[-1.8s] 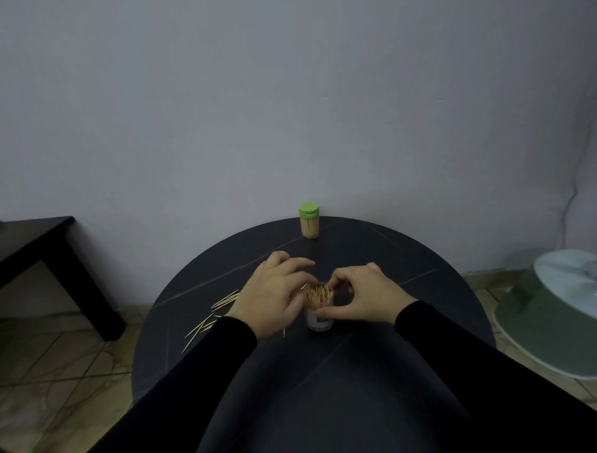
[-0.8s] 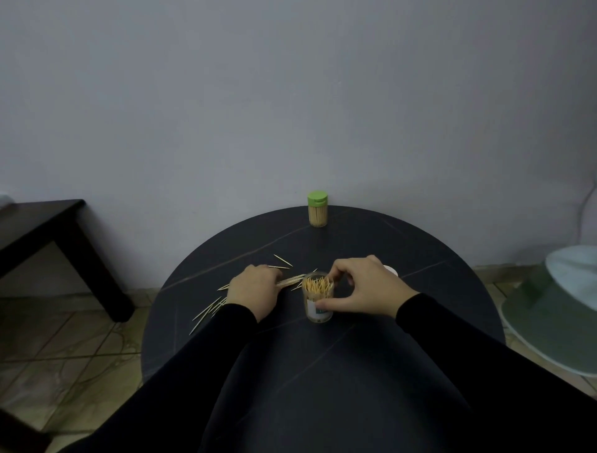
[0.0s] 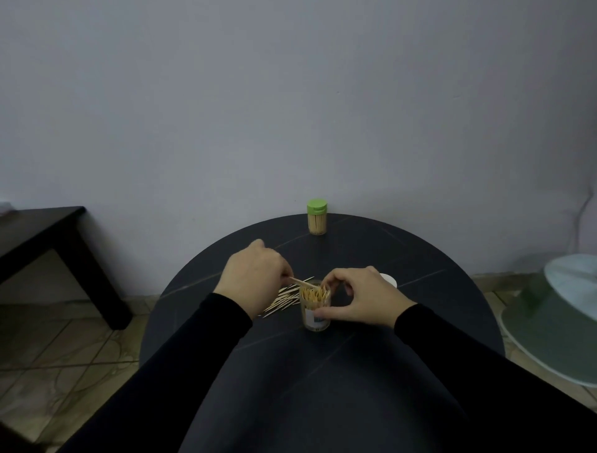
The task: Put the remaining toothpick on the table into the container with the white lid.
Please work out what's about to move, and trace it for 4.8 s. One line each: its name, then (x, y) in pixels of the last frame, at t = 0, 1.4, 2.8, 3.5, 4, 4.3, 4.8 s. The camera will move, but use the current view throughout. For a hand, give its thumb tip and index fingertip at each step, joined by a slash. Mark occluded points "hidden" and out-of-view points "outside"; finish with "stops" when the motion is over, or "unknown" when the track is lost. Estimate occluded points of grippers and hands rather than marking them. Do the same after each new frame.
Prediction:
bunch of toothpicks: hidden hidden (270, 301) (285, 297) (284, 291) (279, 286) (280, 261)
bunch of toothpicks: hidden hidden (296, 286) (295, 293) (297, 288) (301, 278) (321, 253)
left hand: (296, 269)/(295, 267) (324, 316)/(318, 283) (277, 311)/(271, 288) (276, 289)/(275, 289) (273, 286)/(274, 287) (268, 278)/(271, 279) (280, 259)/(278, 262)
right hand: (313, 309)/(318, 287) (323, 311)/(310, 287) (317, 283)/(305, 266) (305, 283)/(302, 279) (307, 278)/(306, 275) (311, 271)/(310, 271) (323, 253)/(322, 257)

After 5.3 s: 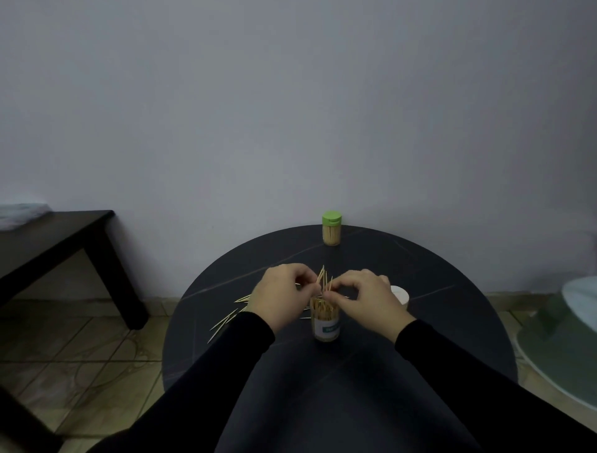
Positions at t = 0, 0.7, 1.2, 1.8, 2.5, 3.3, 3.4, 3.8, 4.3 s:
left hand: (319, 283)/(319, 284) (330, 317)/(326, 284) (333, 326)/(328, 293) (333, 326)/(328, 297) (300, 320)/(303, 289) (294, 302)/(294, 293) (295, 299)/(295, 294) (291, 295)/(292, 293) (294, 290)/(292, 286)
right hand: (321, 288)/(324, 289) (326, 293)/(317, 263) (327, 295)/(316, 269) (326, 323)/(313, 300) (343, 284)/(329, 273) (334, 292)/(325, 282) (328, 292)/(319, 288) (326, 290)/(321, 288) (331, 292)/(330, 288)

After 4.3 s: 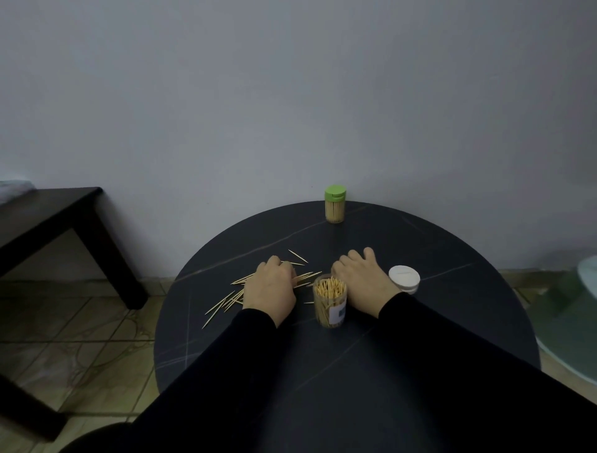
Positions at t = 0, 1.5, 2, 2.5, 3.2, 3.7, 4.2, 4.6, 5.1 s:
bunch of toothpicks: hidden (249, 294) (249, 294) (249, 294) (249, 294) (249, 294) (253, 292) (253, 289) (259, 279)
left hand: (295, 272)/(293, 267) (324, 304)/(328, 259) (341, 312)/(337, 283) (339, 313)/(334, 280) (340, 312)/(336, 280) (342, 316)/(335, 281) (245, 303)/(232, 287) (250, 298)/(239, 298) (263, 280)/(259, 266)
right hand: (335, 273)/(334, 268) (340, 274)/(330, 251) (335, 283)/(326, 258) (332, 300)/(316, 269) (341, 304)/(329, 277) (333, 304)/(325, 283) (303, 261)/(298, 251) (316, 288)/(304, 274) (296, 269)/(294, 256)

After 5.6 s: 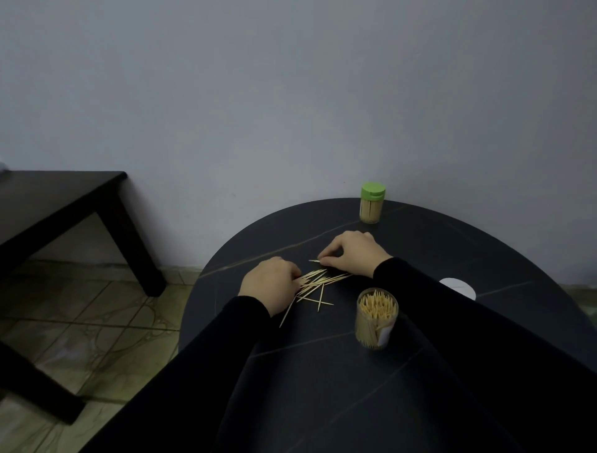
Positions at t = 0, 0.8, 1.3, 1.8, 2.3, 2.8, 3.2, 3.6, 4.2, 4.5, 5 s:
clear open toothpick container: (376, 319) (376, 319) (376, 319) (376, 319) (376, 319) (376, 319) (380, 322) (379, 322) (375, 320) (370, 320) (331, 332)
bunch of toothpicks: (307, 283) (329, 286) (336, 290) (333, 284) (382, 261) (389, 303) hidden hidden hidden hidden hidden
bunch of toothpicks: (319, 261) (340, 280) (351, 280) (352, 268) (383, 262) (384, 296) hidden hidden hidden hidden hidden
single toothpick: (204, 320) (204, 320) (204, 320) (204, 320) (204, 320) (204, 320) (204, 320) (204, 320) (204, 320) (204, 320) (232, 314)
left hand: (299, 277)/(302, 271) (325, 280)/(314, 286) (329, 280)/(325, 286) (322, 278)/(322, 284) (376, 263)/(374, 265) (371, 291)/(374, 282) (400, 319)/(403, 279) (398, 329)/(408, 293) (391, 331)/(381, 288) (388, 337)/(380, 293) (254, 304)/(222, 297)
right hand: (318, 256)/(316, 253) (340, 270)/(341, 269) (356, 273)/(355, 269) (355, 265)/(352, 267) (378, 270)/(375, 269) (383, 306)/(380, 282) (380, 321)/(375, 289) (377, 325)/(369, 297) (373, 325)/(368, 295) (365, 327)/(376, 307) (321, 343)/(342, 319)

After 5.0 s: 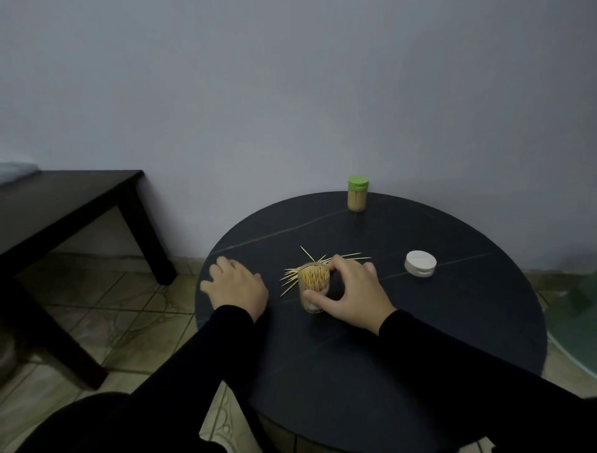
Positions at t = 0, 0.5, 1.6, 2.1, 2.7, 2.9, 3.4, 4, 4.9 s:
clear open toothpick container: (314, 289) (304, 287) (339, 283) (342, 287) stops
single toothpick: (236, 276) (256, 272) (333, 251) hidden hidden hidden hidden hidden hidden
bunch of toothpicks: (292, 277) (292, 277) (292, 277) (308, 268) (318, 261) (320, 259) (314, 263) (316, 258) (331, 229)
bunch of toothpicks: (350, 256) (350, 256) (350, 256) (350, 256) (336, 256) (335, 255) (327, 258) (333, 256) (355, 225)
left hand: (253, 271)/(227, 267) (243, 272)/(248, 271) (336, 256)/(339, 244) (303, 277)/(294, 248) (308, 260)/(309, 259) (312, 258)/(313, 257) (305, 257)/(303, 257) (306, 253)/(305, 259) (331, 227)/(336, 224)
right hand: (304, 292)/(323, 278) (294, 291)/(314, 276) (331, 286)/(348, 272) (355, 249)/(353, 246) (340, 249)/(338, 248) (325, 259)/(322, 239) (330, 254)/(328, 255) (339, 252)/(337, 252) (350, 233)/(343, 233)

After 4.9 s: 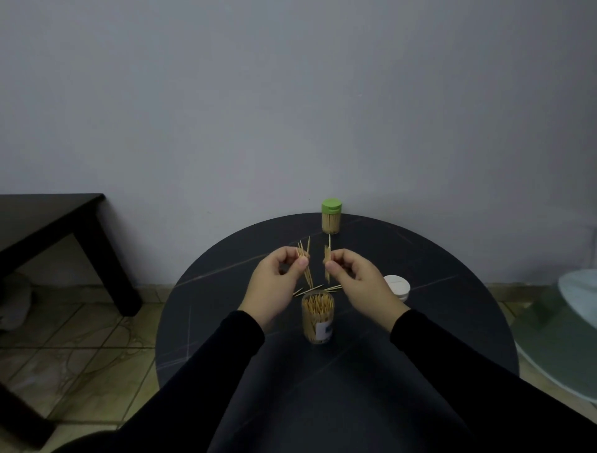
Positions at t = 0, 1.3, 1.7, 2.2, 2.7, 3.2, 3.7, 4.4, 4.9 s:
few toothpicks: hidden hidden hidden hidden hidden (296, 297) (294, 281) (326, 293) hidden
few toothpicks: hidden hidden hidden hidden (316, 292) (319, 291) (324, 281) (341, 272) (337, 297)
left hand: (305, 257)/(310, 253) (328, 308)/(333, 285) (326, 309)/(317, 272) (334, 324)/(336, 300) (302, 279)/(308, 269) (281, 288)/(282, 292) (282, 281)/(287, 279) (324, 295)/(331, 279) (333, 307)/(338, 279)
right hand: (325, 263)/(318, 262) (322, 317)/(318, 289) (320, 317)/(316, 288) (321, 316)/(317, 292) (340, 327)/(326, 301) (327, 279)/(325, 279) (333, 278)/(330, 276) (335, 276)/(328, 277) (334, 306)/(330, 288)

